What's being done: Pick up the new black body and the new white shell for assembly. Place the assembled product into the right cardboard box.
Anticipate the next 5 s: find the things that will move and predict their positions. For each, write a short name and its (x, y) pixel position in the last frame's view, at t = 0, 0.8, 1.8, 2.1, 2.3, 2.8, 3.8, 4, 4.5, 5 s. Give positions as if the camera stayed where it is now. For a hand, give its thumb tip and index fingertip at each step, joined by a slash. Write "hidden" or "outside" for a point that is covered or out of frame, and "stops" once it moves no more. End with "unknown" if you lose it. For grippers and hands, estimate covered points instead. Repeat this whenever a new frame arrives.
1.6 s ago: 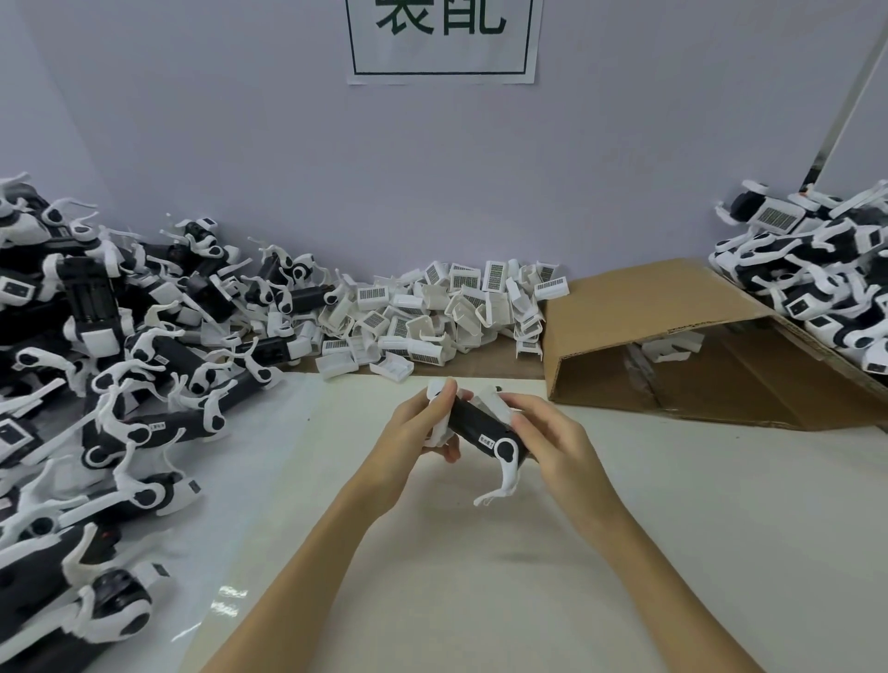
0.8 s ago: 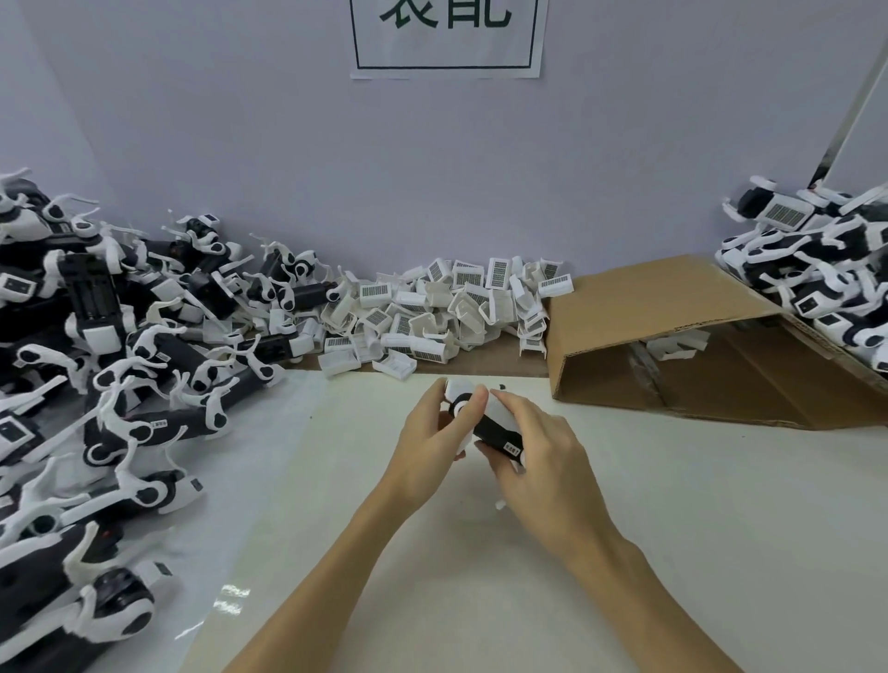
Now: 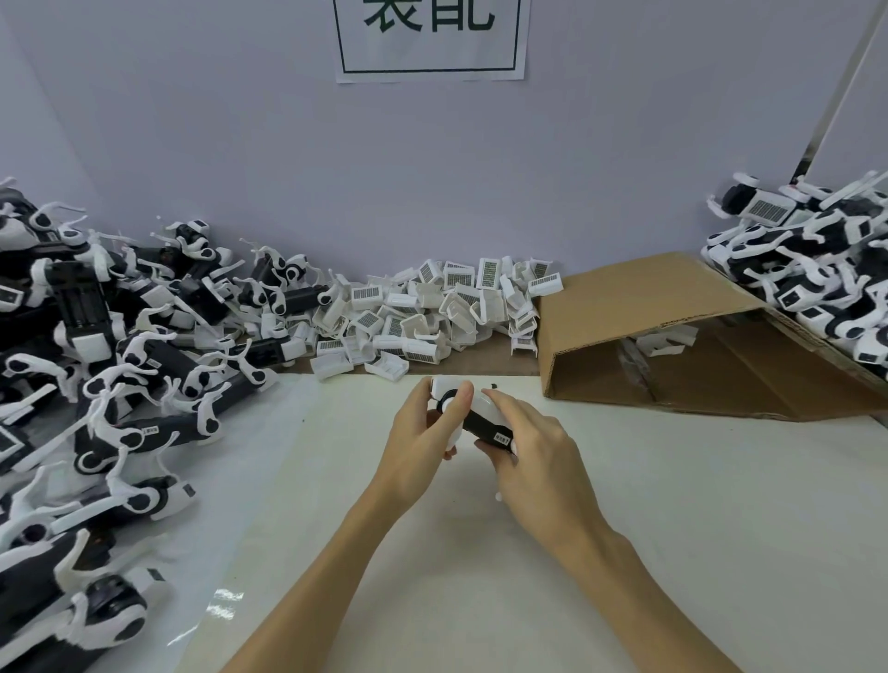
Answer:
black toy dog body with white legs: (484, 427) (486, 433) (486, 417) (488, 406) (492, 403) (499, 402) (774, 168) outside hidden hidden
white shell with grille: (487, 408) (489, 415) (489, 415) (491, 400) (496, 394) (510, 396) hidden hidden hidden hidden
black toy dog body with white legs: (236, 390) (236, 390) (236, 390) (236, 390) (236, 390) (236, 390) (236, 390) (236, 390) (236, 390) (351, 390)
black toy dog body with white legs: (173, 359) (173, 359) (173, 359) (173, 359) (173, 359) (173, 359) (173, 359) (173, 359) (173, 359) (272, 338)
left hand: (471, 385)/(459, 408) (475, 387)/(470, 404) (473, 388)/(470, 396) (472, 392)/(460, 370) (481, 406)/(470, 390) (506, 407)/(479, 399) (370, 357)/(424, 382) (381, 359)/(426, 393) (350, 381)/(331, 369) (335, 357)/(351, 333)
right hand: (483, 441)/(485, 389) (474, 437)/(480, 394) (473, 433)/(490, 386) (482, 430)/(497, 387) (489, 422)/(505, 375) (500, 425)/(501, 384) (745, 193)/(700, 221) (618, 262)/(586, 279) (460, 408)/(439, 419) (458, 409)/(435, 417)

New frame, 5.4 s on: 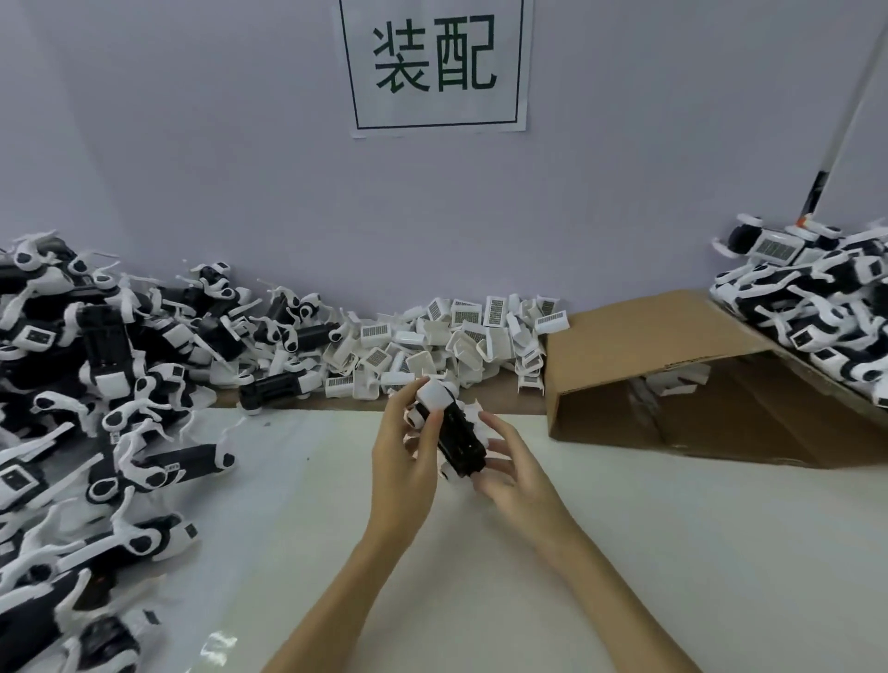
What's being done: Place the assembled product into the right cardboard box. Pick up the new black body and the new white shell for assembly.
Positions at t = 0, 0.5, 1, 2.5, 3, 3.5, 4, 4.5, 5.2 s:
black toy dog body with white legs: (455, 434) (454, 426) (511, 396) (484, 447) (506, 437) (467, 453) (456, 452) (469, 450) (491, 451)
black toy dog body with white legs: (310, 391) (355, 410) (406, 432) (388, 434) stops
left hand: (431, 411)/(431, 384) (428, 403)/(417, 372) (422, 438)/(398, 392) (462, 461)/(454, 399) (477, 448)/(462, 441) (444, 418)/(439, 409) (440, 409)/(423, 400) (505, 471)/(474, 404) (445, 415)/(476, 420)
right hand: (468, 467)/(475, 413) (442, 466)/(481, 421) (527, 410)/(517, 417) (533, 415)/(500, 442) (546, 417)/(530, 420) (494, 434)/(512, 399) (493, 442)/(472, 448) (483, 479)/(514, 390) (482, 465)/(509, 429)

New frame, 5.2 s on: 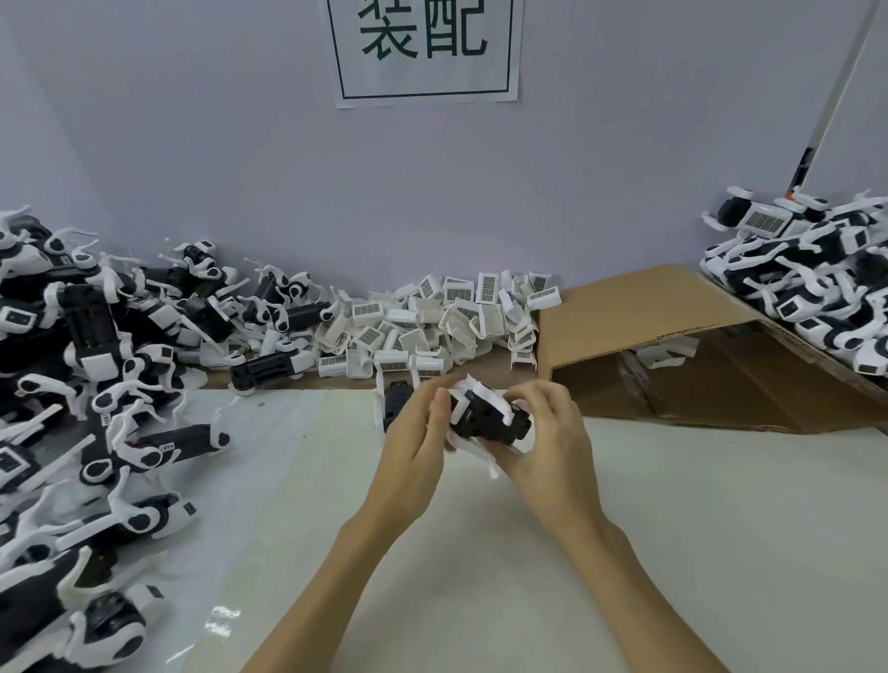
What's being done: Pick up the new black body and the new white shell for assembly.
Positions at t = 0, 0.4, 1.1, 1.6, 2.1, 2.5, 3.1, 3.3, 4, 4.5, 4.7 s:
black toy dog body with white legs: (488, 419) (482, 410) (415, 403) (377, 383) (391, 387) (431, 402) (450, 415) (450, 419) (452, 438) stops
white shell with grille: hidden hidden hidden (434, 415) (465, 398) (501, 418) (516, 425) (531, 412) (453, 416) (463, 422) (458, 423)
left hand: (441, 388)/(471, 393) (466, 415)/(476, 404) (417, 387)/(403, 393) (345, 365)/(354, 399) (360, 367)/(373, 389) (401, 378)/(409, 397) (417, 384)/(436, 401) (415, 385)/(436, 405) (416, 374)/(422, 426) (418, 378)/(448, 420) (415, 378)/(446, 419)
right hand: (477, 437)/(503, 401) (496, 438)/(495, 367) (496, 430)/(483, 401) (461, 440)/(449, 398) (459, 416)/(466, 418) (512, 382)/(503, 399) (493, 424)/(487, 418) (505, 409)/(502, 411) (462, 427)/(451, 387) (447, 449)/(454, 399) (444, 451)/(451, 398)

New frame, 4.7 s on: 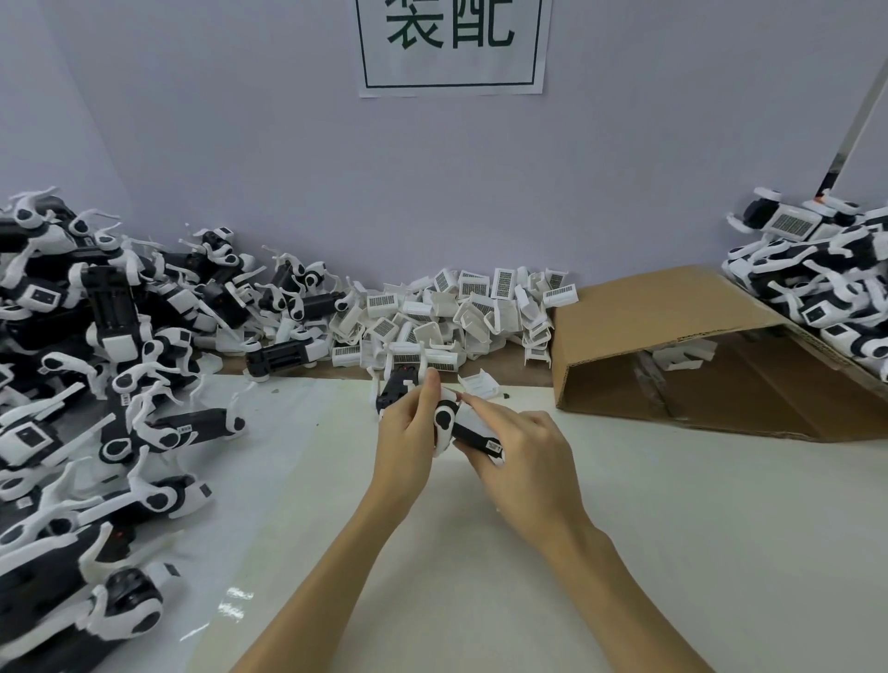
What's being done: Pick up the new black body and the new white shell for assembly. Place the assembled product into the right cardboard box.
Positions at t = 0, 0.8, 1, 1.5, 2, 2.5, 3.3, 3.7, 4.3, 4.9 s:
black toy dog body with white legs: (472, 434) (475, 420) (470, 426) (474, 419) (485, 413) (520, 375) hidden hidden hidden hidden
white shell with grille: (475, 416) (483, 421) (482, 426) (484, 422) (497, 404) (534, 363) hidden hidden hidden hidden
black toy dog body with white legs: (397, 387) (397, 387) (397, 387) (397, 387) (397, 387) (397, 387) (397, 387) (421, 390) (508, 412) (492, 412)
left hand: (433, 370)/(462, 413) (472, 417)/(470, 387) (469, 427)/(468, 389) (472, 397)/(471, 387) (482, 407)/(463, 403) (428, 370)/(456, 386) (428, 430)/(419, 394) (414, 396)/(397, 380) (469, 392)/(436, 351) (446, 387)/(463, 393)
right hand: (459, 445)/(467, 392) (473, 430)/(473, 386) (469, 441)/(472, 411) (466, 449)/(481, 398) (482, 435)/(490, 388) (526, 375)/(526, 376) (501, 442)/(480, 449) (504, 433)/(488, 434) (527, 404)/(513, 417) (513, 421)/(523, 386)

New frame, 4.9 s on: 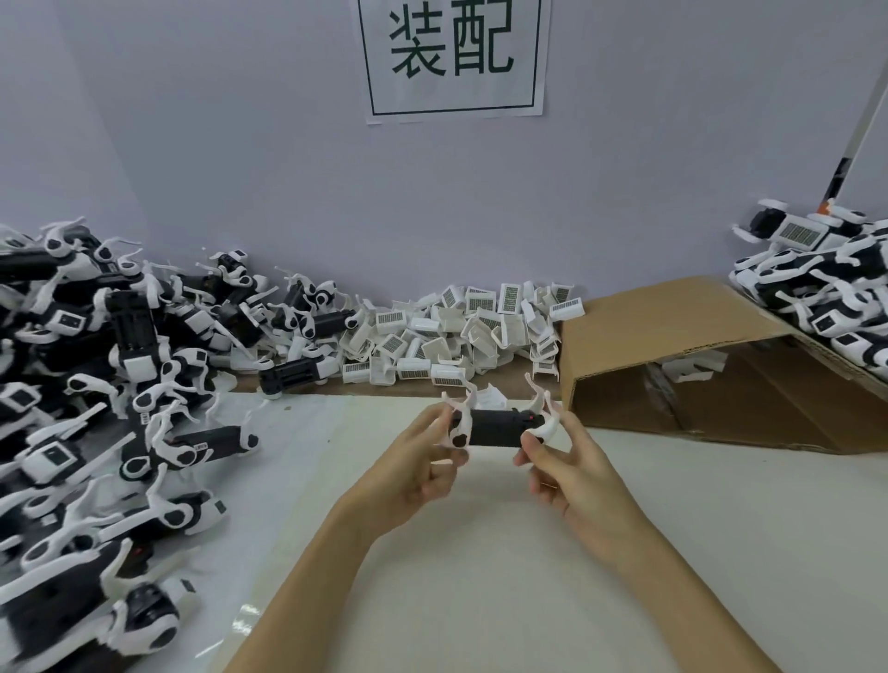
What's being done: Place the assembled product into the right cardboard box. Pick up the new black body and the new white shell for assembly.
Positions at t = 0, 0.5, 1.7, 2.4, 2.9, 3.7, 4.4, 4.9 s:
black toy dog body with white legs: (495, 427) (474, 431) (514, 435) (493, 429) (509, 422) (476, 414) (497, 441) (498, 412)
left hand: (453, 402)/(470, 408) (432, 392)/(461, 418) (457, 409)/(496, 424) (471, 402)/(486, 424) (482, 410)/(477, 385) (462, 406)/(501, 432) (480, 411)/(479, 423) (461, 395)/(463, 388)
right hand: (520, 435)/(530, 401) (529, 467)/(500, 413) (504, 446)/(505, 396) (517, 425)/(517, 444) (528, 424)/(545, 396) (512, 436)/(498, 401) (520, 454)/(517, 414) (526, 425)/(516, 403)

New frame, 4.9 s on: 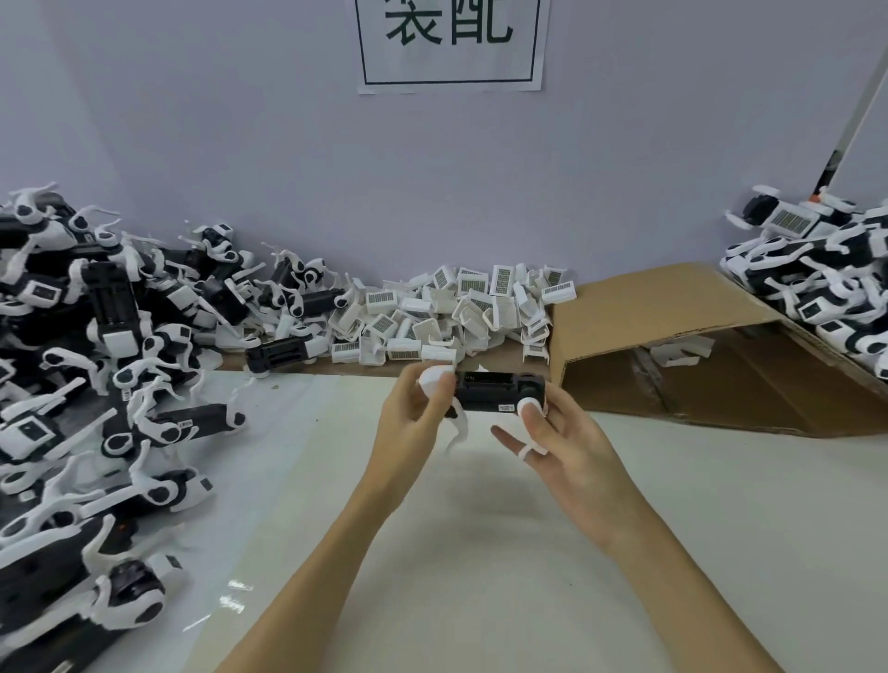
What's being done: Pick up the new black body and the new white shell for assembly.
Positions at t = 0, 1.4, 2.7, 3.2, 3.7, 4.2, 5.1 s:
black toy dog body with white legs: (490, 391) (393, 387) (468, 428) (492, 432) (482, 432) (486, 414) (489, 414)
white shell with grille: hidden (497, 398) (478, 416) (501, 420) (490, 423) (493, 412) (499, 406)
left hand: (453, 374)/(454, 368) (418, 367)/(375, 359) (416, 371)/(455, 420) (464, 383)/(487, 416) (469, 388)/(475, 386) (487, 415)/(467, 387) (483, 403)/(470, 382)
right hand: (517, 405)/(507, 383) (470, 399)/(479, 392) (466, 438)/(476, 387) (494, 453)/(498, 414) (508, 414)/(477, 423) (495, 427)/(496, 395) (492, 435)/(503, 391)

